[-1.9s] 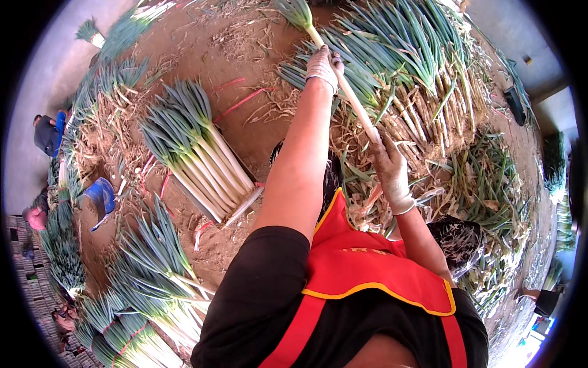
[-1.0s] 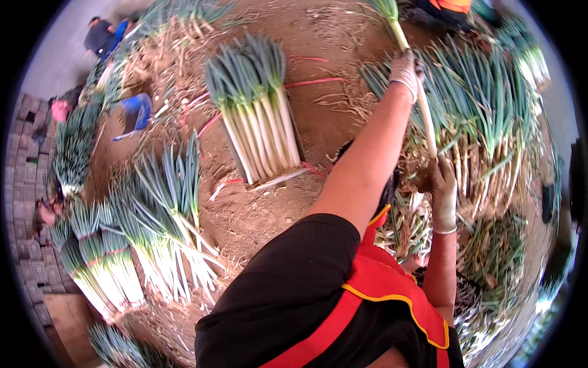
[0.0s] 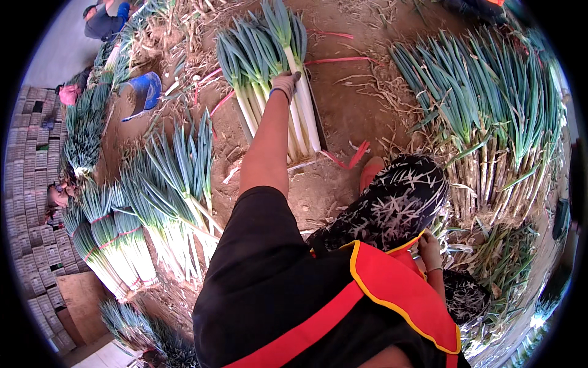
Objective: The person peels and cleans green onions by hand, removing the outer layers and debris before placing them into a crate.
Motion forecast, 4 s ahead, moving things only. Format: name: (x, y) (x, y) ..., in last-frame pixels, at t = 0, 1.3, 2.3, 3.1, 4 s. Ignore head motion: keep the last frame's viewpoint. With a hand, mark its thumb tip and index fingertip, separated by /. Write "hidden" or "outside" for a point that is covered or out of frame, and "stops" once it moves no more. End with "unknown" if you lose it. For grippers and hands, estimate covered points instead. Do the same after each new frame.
bunch of onion leaves and peelings: (427, 239) (427, 239) (479, 199) hidden hidden
left hand: (299, 71)/(295, 73) (400, 151)/(398, 145) (446, 176)/(446, 176) (462, 114)/(469, 125) (476, 194)/(474, 185)
right hand: (421, 235)/(420, 236) (436, 221)/(449, 230) (452, 198)/(459, 194) outside unknown

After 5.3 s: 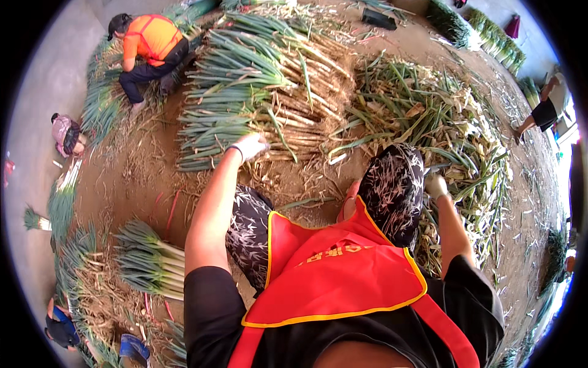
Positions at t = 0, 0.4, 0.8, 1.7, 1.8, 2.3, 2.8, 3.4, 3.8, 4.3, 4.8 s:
slender green onion: hidden hidden (300, 87) (237, 110) (234, 114) (206, 115) (217, 86) (220, 130) (206, 134) (187, 143) (180, 140)
left hand: (265, 147)/(266, 146) (280, 140)/(279, 128) (264, 140)/(260, 128) (224, 103)/(228, 97) (219, 103)/(223, 97) (189, 111)/(199, 105) (257, 127)/(259, 134) (197, 111)/(209, 103) (181, 119)/(192, 113) (157, 132)/(167, 123) (151, 138)/(169, 127)
right hand: (424, 179)/(426, 181) (358, 103)/(358, 101) (321, 103)/(323, 99) (239, 108)/(242, 106) (232, 108)/(236, 107) (295, 184)/(298, 182) (256, 122)/(260, 121) (226, 126)/(230, 121) (237, 153)/(239, 151) (323, 209)/(327, 201) (233, 156)/(242, 147)

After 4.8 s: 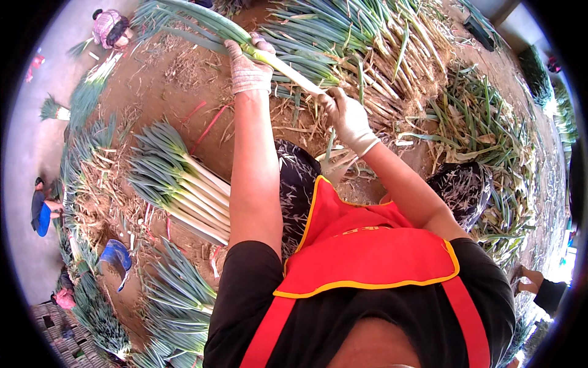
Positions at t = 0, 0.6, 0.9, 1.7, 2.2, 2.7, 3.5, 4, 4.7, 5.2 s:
slender green onion: (260, 55) (263, 47) (271, 48) (251, 57) (253, 60) (309, 59) (292, 52) (329, 44) (310, 52) (322, 44)
left hand: (222, 42)/(250, 36) (238, 33)/(263, 35) (255, 30)/(266, 26) (217, 39)/(235, 30) (218, 46)/(241, 36) (286, 28)/(305, 25) (271, 25)/(290, 25) (305, 18)/(325, 18) (280, 15)/(301, 12) (293, 14)/(313, 16)
right hand: (321, 98)/(329, 92) (323, 94)/(327, 91) (331, 86)/(325, 92) (364, 138)/(367, 137) (336, 123)/(334, 109) (331, 70)/(333, 63) (402, 108)/(407, 104) (356, 79)/(351, 79) (382, 179)/(386, 175) (374, 142)/(368, 141)

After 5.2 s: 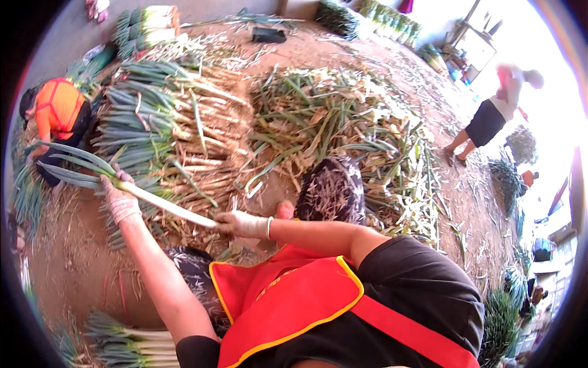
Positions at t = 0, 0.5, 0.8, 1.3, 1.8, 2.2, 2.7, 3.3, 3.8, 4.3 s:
slender green onion: (129, 188) (154, 145) (163, 145) (156, 143) (87, 238) (133, 359) (158, 354) (156, 349) (156, 349) hidden
thick green onion with curved stalk: hidden hidden hidden hidden hidden hidden hidden hidden (195, 137) (152, 164)
left hand: (101, 175)/(113, 165) (148, 142)/(155, 132) (157, 139)/(161, 132) (150, 142)/(157, 132) (77, 235)/(81, 231) (127, 355)/(128, 356) (166, 342)/(164, 349) (168, 342)/(169, 345) (168, 342)/(170, 347) (133, 195)/(135, 192)
right hand: (209, 230)/(210, 230) (194, 194)/(198, 195) (213, 187)/(217, 189) (212, 178)/(208, 189) (254, 234)/(251, 234) (243, 242)/(244, 243) (255, 240)/(256, 239) (226, 192)/(225, 182) (225, 154)/(229, 148) (186, 199)/(188, 199)

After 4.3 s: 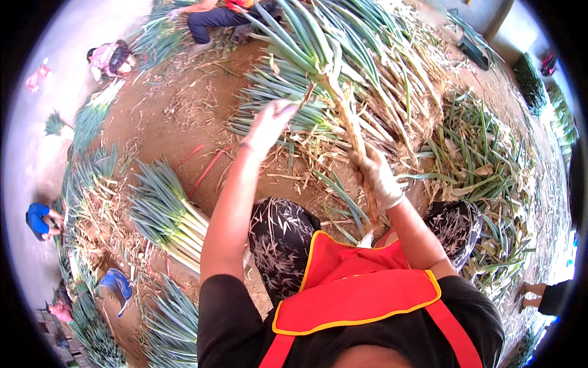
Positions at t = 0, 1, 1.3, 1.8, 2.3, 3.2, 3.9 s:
thick green onion with curved stalk: (335, 92) (312, 121) (309, 121) (291, 109) (309, 111) (294, 106) (310, 120)
left hand: (296, 107)/(297, 103) (279, 97)/(285, 91) (279, 94)/(285, 89) (266, 90)/(266, 85) (282, 91)/(287, 86) (276, 90)/(280, 83) (288, 95)/(292, 83)
right hand: (353, 154)/(352, 154) (315, 146)/(336, 120) (294, 121)/(303, 112) (340, 215)/(341, 212) (312, 103)/(305, 79) (313, 136)/(318, 127) (305, 107)/(301, 106)

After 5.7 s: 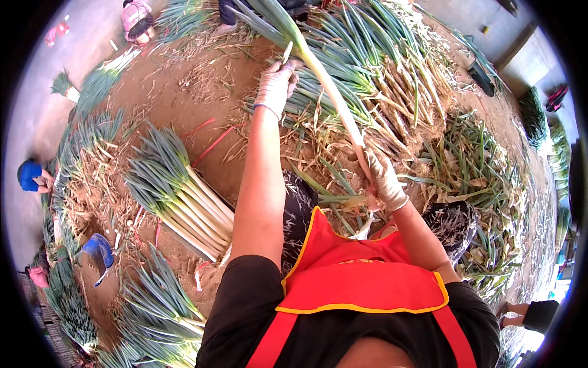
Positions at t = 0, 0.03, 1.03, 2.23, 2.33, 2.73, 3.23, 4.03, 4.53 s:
thick green onion with curved stalk: (317, 69) (317, 68) (318, 87) (282, 79) (280, 79) (301, 71) (285, 79) (280, 93) (167, 203)
left hand: (294, 63)/(300, 68) (296, 70)/(300, 75) (293, 51)/(321, 63) (258, 57)/(272, 62) (256, 58)/(269, 62) (305, 58)/(309, 64) (278, 56)/(280, 63) (266, 74)/(270, 81) (161, 193)/(168, 191)
right hand: (368, 150)/(354, 160) (369, 150)/(354, 159) (335, 104)/(324, 118) (343, 139)/(343, 130) (350, 136)/(343, 135) (361, 104)/(352, 106) (359, 141)/(359, 124) (382, 207)/(378, 206) (403, 179)/(399, 173)

